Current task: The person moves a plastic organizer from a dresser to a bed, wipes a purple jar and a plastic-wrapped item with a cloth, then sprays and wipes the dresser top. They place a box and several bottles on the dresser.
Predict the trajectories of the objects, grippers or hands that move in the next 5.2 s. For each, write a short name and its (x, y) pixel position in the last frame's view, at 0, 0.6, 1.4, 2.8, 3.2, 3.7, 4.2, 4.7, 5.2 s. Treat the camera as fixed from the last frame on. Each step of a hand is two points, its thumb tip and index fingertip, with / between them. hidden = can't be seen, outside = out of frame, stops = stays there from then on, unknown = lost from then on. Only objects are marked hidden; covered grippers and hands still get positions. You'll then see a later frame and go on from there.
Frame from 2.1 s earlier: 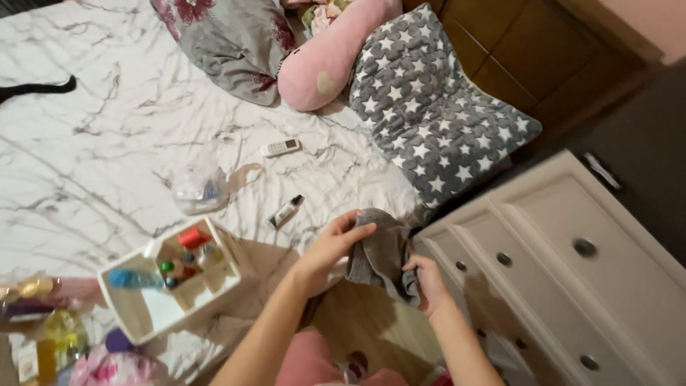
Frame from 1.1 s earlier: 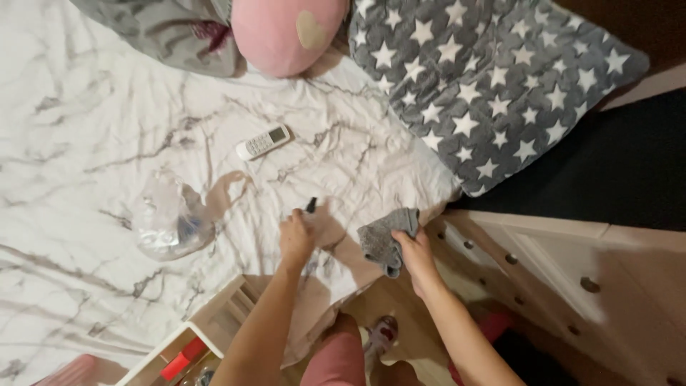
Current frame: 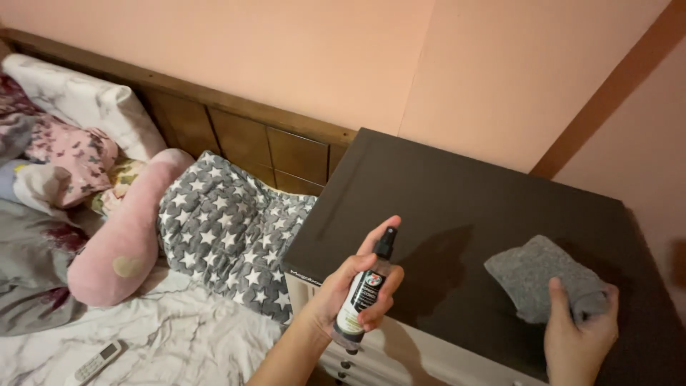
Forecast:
gray cleaning cloth: (541, 279) (540, 275) (685, 344) (533, 280) (300, 249) (526, 294) (427, 233) (425, 178) (485, 174)
small spray bottle with black nozzle: (366, 292) (340, 202) (470, 177) (227, 239) (252, 214) (264, 212) (353, 188) (358, 163) (360, 153)
left hand: (369, 250)/(396, 217) (346, 197)/(344, 169) (477, 177)/(480, 145) (248, 240)/(236, 223) (271, 209)/(266, 193) (283, 206)/(284, 192) (361, 165)/(371, 159) (360, 137)/(358, 127) (364, 129)/(365, 123)
right hand: (562, 279)/(580, 282) (554, 278)/(577, 282) outside (491, 284)/(537, 262) (301, 278)/(295, 244) (426, 275)/(452, 272) (428, 254)/(428, 223) (416, 201)/(435, 181) (480, 191)/(487, 168)

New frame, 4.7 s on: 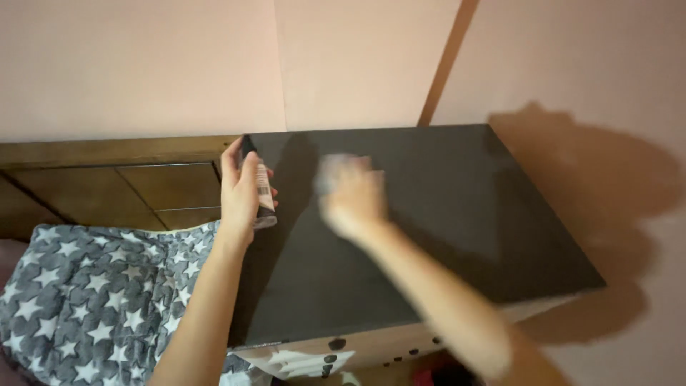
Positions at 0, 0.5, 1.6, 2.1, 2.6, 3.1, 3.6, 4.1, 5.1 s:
gray cleaning cloth: (338, 172) (389, 145) (474, 124) (515, 155) (602, 259) (328, 328) (191, 336) (231, 147) (273, 302)
small spray bottle with black nozzle: (260, 186) (256, 171) (265, 176) (270, 173) (250, 197) (144, 318) (168, 337) (186, 300) (201, 287)
left hand: (250, 155)/(242, 141) (250, 141)/(246, 132) (264, 147)/(257, 138) (264, 145)/(260, 134) (244, 167)/(249, 154) (128, 295)/(138, 273) (153, 317)/(162, 293) (172, 276)/(176, 257) (187, 259)/(192, 240)
right hand: (339, 199)/(348, 171) (392, 164)/(389, 138) (459, 132)/(472, 115) (500, 153)/(521, 170) (584, 250)/(588, 281) (303, 359)/(321, 321) (193, 346)/(211, 332) (221, 147)/(231, 138) (310, 329)/(273, 299)

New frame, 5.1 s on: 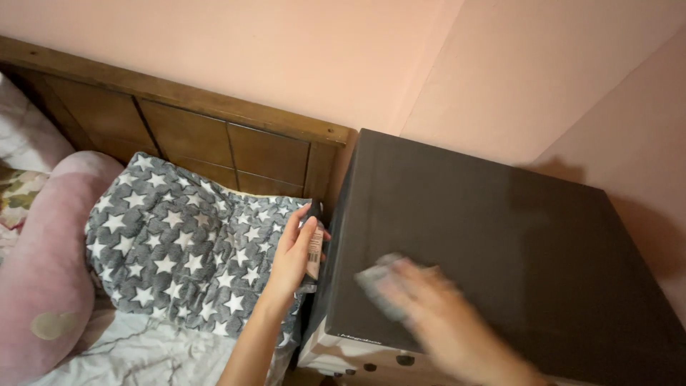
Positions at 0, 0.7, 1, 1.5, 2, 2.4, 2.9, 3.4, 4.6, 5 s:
gray cleaning cloth: (384, 284) (378, 310) (495, 218) (312, 325) (351, 149) (348, 248) (365, 257) (357, 231) (363, 217) (340, 283)
small spray bottle with black nozzle: (313, 249) (297, 247) (296, 263) (269, 283) (286, 272) (283, 277) (290, 272) (282, 280) (221, 310) (227, 296)
left hand: (312, 221)/(313, 205) (291, 228)/(289, 210) (294, 241)/(292, 218) (267, 269)/(265, 245) (288, 264)/(288, 247) (279, 254)/(278, 241) (285, 251)/(284, 240) (275, 255)/(276, 245) (221, 287)/(228, 275) (226, 278)/(232, 268)
right hand: (412, 319)/(387, 281) (399, 341)/(377, 305) (492, 227)/(500, 205) (326, 342)/(318, 333) (351, 149)/(357, 144) (349, 247)/(356, 247) (363, 253)/(362, 258) (351, 237)/(351, 233) (338, 226)/(337, 206) (327, 297)/(329, 287)

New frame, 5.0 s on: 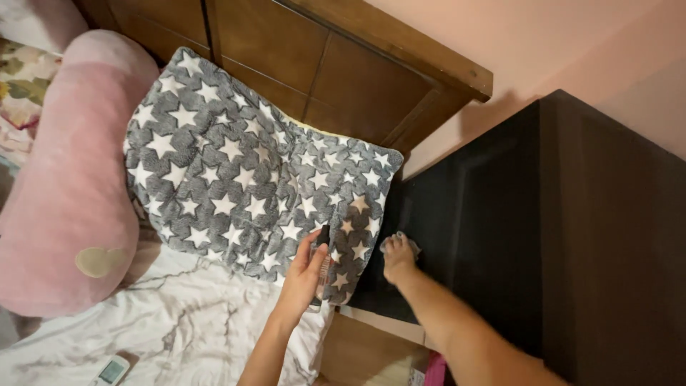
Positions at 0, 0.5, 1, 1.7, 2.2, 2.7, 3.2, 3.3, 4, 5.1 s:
gray cleaning cloth: (403, 246) (400, 220) (406, 186) (424, 192) (471, 196) (535, 317) (403, 328) (417, 328) outside outside
small spray bottle with black nozzle: (323, 268) (317, 264) (320, 274) (308, 296) (328, 314) (335, 373) outside outside outside outside
left hand: (323, 248)/(323, 233) (317, 244)/(317, 229) (320, 254)/(319, 240) (310, 276)/(309, 256) (329, 302)/(328, 274) (336, 361)/(335, 321) outside/(341, 364) outside/(365, 366) outside/(514, 343) outside
right hand: (389, 259)/(388, 247) (392, 226)/(393, 218) (400, 206)/(396, 199) (417, 205)/(418, 192) (455, 216)/(457, 219) (552, 346)/(531, 321) (394, 357)/(391, 337) (418, 365)/(411, 346) outside outside

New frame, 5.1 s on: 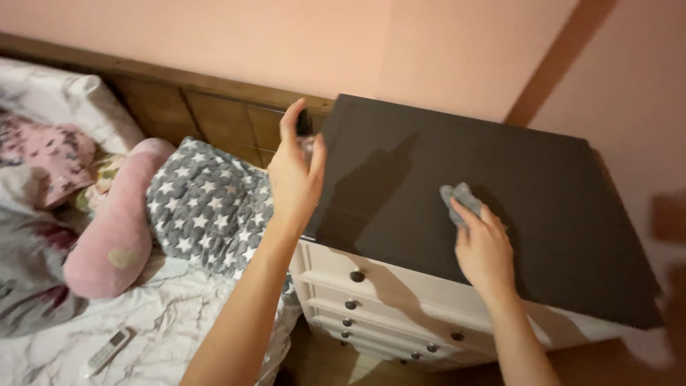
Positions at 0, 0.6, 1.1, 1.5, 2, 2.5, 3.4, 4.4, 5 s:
gray cleaning cloth: (461, 202) (475, 205) (511, 164) (338, 154) (453, 116) (401, 98) (320, 138) (453, 226) (317, 211)
small spray bottle with black nozzle: (307, 145) (349, 174) (293, 153) (286, 147) (313, 144) (311, 139) (299, 147) (319, 161) (286, 169)
left hand: (319, 134)/(300, 99) (371, 163)/(373, 133) (300, 138)/(271, 112) (284, 121)/(290, 121) (306, 117)/(309, 124) (306, 118)/(310, 126) (294, 120)/(303, 127) (316, 140)/(315, 132) (271, 142)/(291, 154)
right hand: (462, 227)/(455, 200) (464, 222)/(469, 200) (484, 169)/(504, 157) (341, 174)/(330, 149) (427, 123)/(433, 119) (394, 109)/(390, 95) (317, 162)/(312, 147) (449, 259)/(446, 231) (291, 235)/(302, 216)

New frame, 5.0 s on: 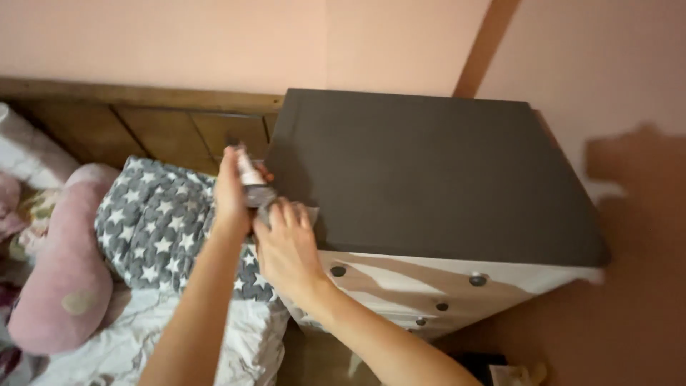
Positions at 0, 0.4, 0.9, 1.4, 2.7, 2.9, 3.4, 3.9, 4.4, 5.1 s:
gray cleaning cloth: (289, 213) (466, 225) (275, 192) (430, 226) (442, 239) (364, 233) (629, 242) (555, 173) (519, 93) (523, 93)
small spray bottle with black nozzle: (250, 176) (251, 193) (228, 209) (188, 222) (296, 204) (382, 192) (473, 201) (504, 178) (463, 141) (461, 134)
left hand: (228, 151)/(252, 160) (228, 167)/(247, 162) (206, 185)/(235, 180) (166, 200)/(189, 192) (283, 184)/(291, 177) (380, 174)/(378, 164) (481, 180)/(473, 177) (521, 156)/(511, 162) (463, 119)/(463, 126) (461, 114)/(455, 116)
right hand: (267, 243)/(274, 222) (456, 251)/(463, 240) (274, 222)/(275, 202) (421, 252)/(418, 226) (417, 270)/(424, 243) (359, 274)/(351, 264) (604, 259)/(614, 234) (560, 164)/(553, 159) (507, 94)/(505, 96) (503, 104)/(506, 100)

